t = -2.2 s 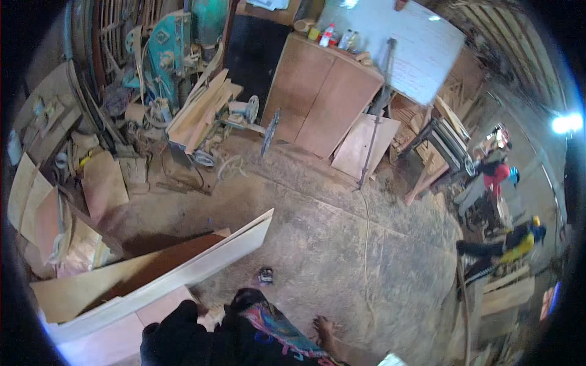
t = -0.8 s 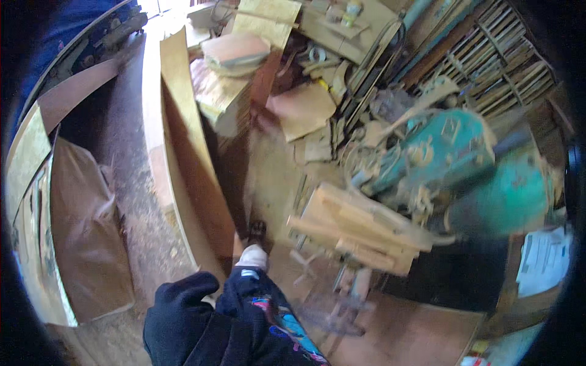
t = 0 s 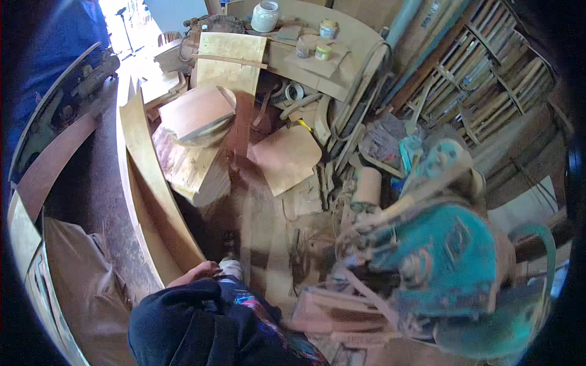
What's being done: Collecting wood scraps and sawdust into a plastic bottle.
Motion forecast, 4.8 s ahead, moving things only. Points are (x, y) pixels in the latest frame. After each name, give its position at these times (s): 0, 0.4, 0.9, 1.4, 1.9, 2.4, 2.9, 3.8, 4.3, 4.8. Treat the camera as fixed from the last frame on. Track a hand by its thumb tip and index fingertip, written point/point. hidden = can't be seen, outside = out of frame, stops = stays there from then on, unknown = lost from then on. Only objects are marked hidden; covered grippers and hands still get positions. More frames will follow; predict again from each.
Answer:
clear cut plastic bottle: (304, 48) (304, 48) (304, 48) (309, 48) (303, 29) (301, 26) (304, 26) (300, 21) (297, 26) (293, 29)
left hand: (224, 268)/(221, 268) (231, 188)/(232, 189) (292, 75)/(290, 65) (314, 60)/(307, 45) (300, 28)/(305, 30) (298, 31)/(300, 26) (312, 41)/(301, 21) (307, 37)/(296, 17) (307, 41)/(293, 22) (303, 46)/(287, 25)
right hand: (345, 294)/(345, 290) (339, 247)/(339, 244) (345, 185)/(347, 183) (348, 159)/(350, 160) (326, 56)/(344, 52) (322, 59)/(342, 52) (323, 59)/(342, 50) unknown

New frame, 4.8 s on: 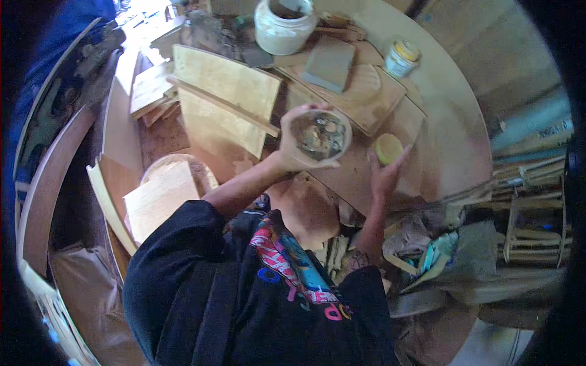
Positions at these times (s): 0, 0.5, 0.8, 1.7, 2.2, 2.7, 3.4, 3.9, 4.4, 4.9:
clear cut plastic bottle: (320, 137) (303, 149) (301, 154) (280, 143) (279, 154) (283, 157) (275, 154) (270, 141) (247, 116) (280, 113)
small jar with yellow-green lid: (388, 149) (388, 149) (388, 149) (388, 149) (388, 149) (388, 149) (388, 148) (417, 127) (422, 108) (408, 117)
bunch of small scraps and hardware: (321, 136) (306, 146) (306, 148) (279, 137) (281, 146) (286, 149) (278, 148) (274, 137) (256, 117) (284, 121)
left hand: (337, 169)/(308, 107) (325, 178)/(293, 118) (325, 182)/(288, 121) (297, 157)/(266, 115) (300, 163)/(261, 119) (301, 171)/(267, 121) (296, 173)/(264, 123) (283, 159)/(259, 104) (273, 139)/(238, 96) (296, 148)/(276, 95)
right hand: (373, 153)/(410, 147) (371, 152)/(411, 145) (372, 152)/(412, 146) (372, 151)/(412, 146) (372, 152)/(410, 146) (367, 162)/(382, 145) (377, 150)/(401, 138) (406, 127)/(431, 122) (411, 107)/(432, 105) (362, 133)/(381, 115)

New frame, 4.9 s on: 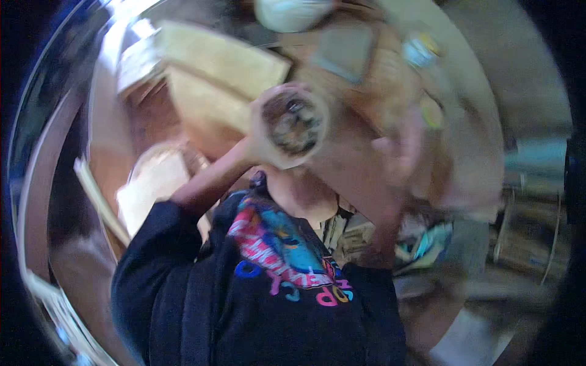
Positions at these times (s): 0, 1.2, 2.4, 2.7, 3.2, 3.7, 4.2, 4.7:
clear cut plastic bottle: (292, 124) (408, 211) (398, 195) (396, 196) (396, 190) (402, 192) (398, 175) (411, 186)
bunch of small scraps and hardware: (293, 124) (407, 213) (404, 202) (402, 200) (393, 189) (374, 181) stops
left hand: (306, 155)/(285, 92) (295, 160)/(299, 158) (337, 175)/(337, 181) (344, 210)/(343, 194) (359, 210)/(371, 161) (362, 208)/(368, 157) stops
right hand: (379, 134)/(401, 113) (419, 223)/(413, 205) (404, 202)/(417, 195) (404, 199)/(419, 192) (402, 187)/(426, 180) (408, 191)/(429, 183) (398, 173)/(426, 156) (419, 189)/(434, 182)

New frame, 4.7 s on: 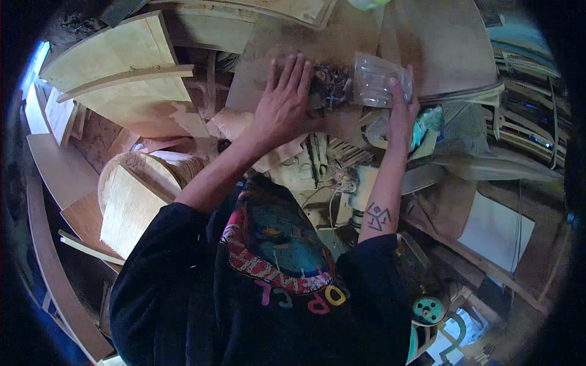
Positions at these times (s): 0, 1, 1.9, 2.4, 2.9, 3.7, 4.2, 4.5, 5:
clear cut plastic bottle: (380, 81) (372, 84) (379, 117) (377, 141) (323, 140) (288, 71) (260, 25) (205, 143) (273, 150)
left hand: (323, 124)/(307, 61) (334, 120)/(330, 91) (327, 122)/(329, 104) (331, 136)/(339, 97) (336, 186)/(322, 115) (286, 42)/(309, 29) (248, 63)/(239, 1) (235, 160)/(192, 130) (279, 180)/(257, 131)
right hand: (391, 82)/(408, 70) (388, 88)/(389, 75) (402, 130)/(384, 108) (407, 143)/(381, 114) (342, 152)/(322, 128) (337, 180)/(312, 160) (336, 170)/(329, 160) (344, 118)/(348, 109) (318, 127)/(323, 112)

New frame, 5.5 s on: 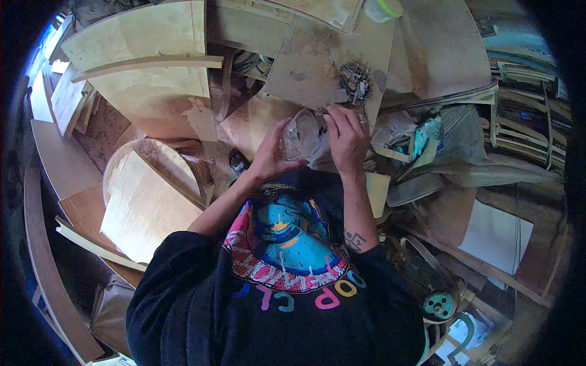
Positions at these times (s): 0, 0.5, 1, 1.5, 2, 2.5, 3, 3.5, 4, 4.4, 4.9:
clear cut plastic bottle: (303, 136) (310, 136) (312, 135) (311, 137) (311, 136) (309, 136) (315, 136) (310, 137) (319, 139) stops
left hand: (303, 164)/(288, 119) (306, 161)/(296, 115) (309, 159)/(295, 113) (308, 160)/(294, 113) (309, 158)/(296, 114) (308, 155)/(293, 115) (312, 155)/(296, 114) (311, 157)/(296, 118) (314, 159)/(299, 113) stops
right hand: (327, 119)/(332, 110) (341, 112)/(343, 95) (338, 119)/(340, 108) (340, 104)/(346, 98) (336, 116)/(341, 106) (329, 125)/(335, 112) (340, 90)/(348, 81) (331, 130)/(335, 118) (353, 105)/(356, 96) (355, 105)/(356, 101) (359, 128)/(362, 117)

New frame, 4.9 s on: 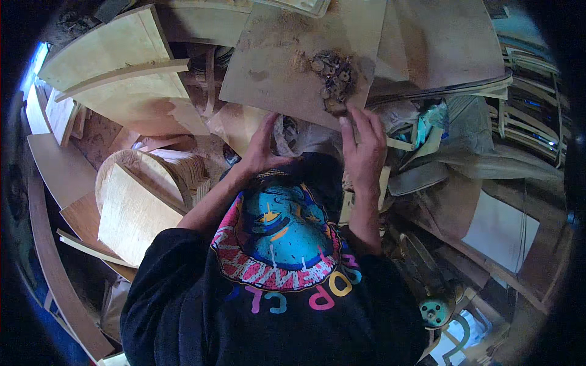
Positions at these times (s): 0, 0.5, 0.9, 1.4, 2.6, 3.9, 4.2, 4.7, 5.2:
left hand: (295, 160)/(278, 110) (307, 161)/(295, 114) (307, 158)/(292, 110) (310, 155)/(294, 105) (305, 156)/(288, 106) (301, 157)/(285, 110) (300, 157)/(285, 112) (299, 159)/(286, 114) (299, 162)/(288, 115)
right hand: (339, 124)/(343, 110) (331, 129)/(329, 116) (326, 141)/(322, 132) (326, 113)/(328, 105) (326, 118)/(329, 105) (325, 130)/(327, 115) (334, 116)/(334, 108) (319, 120)/(321, 104) (316, 132)/(315, 123)

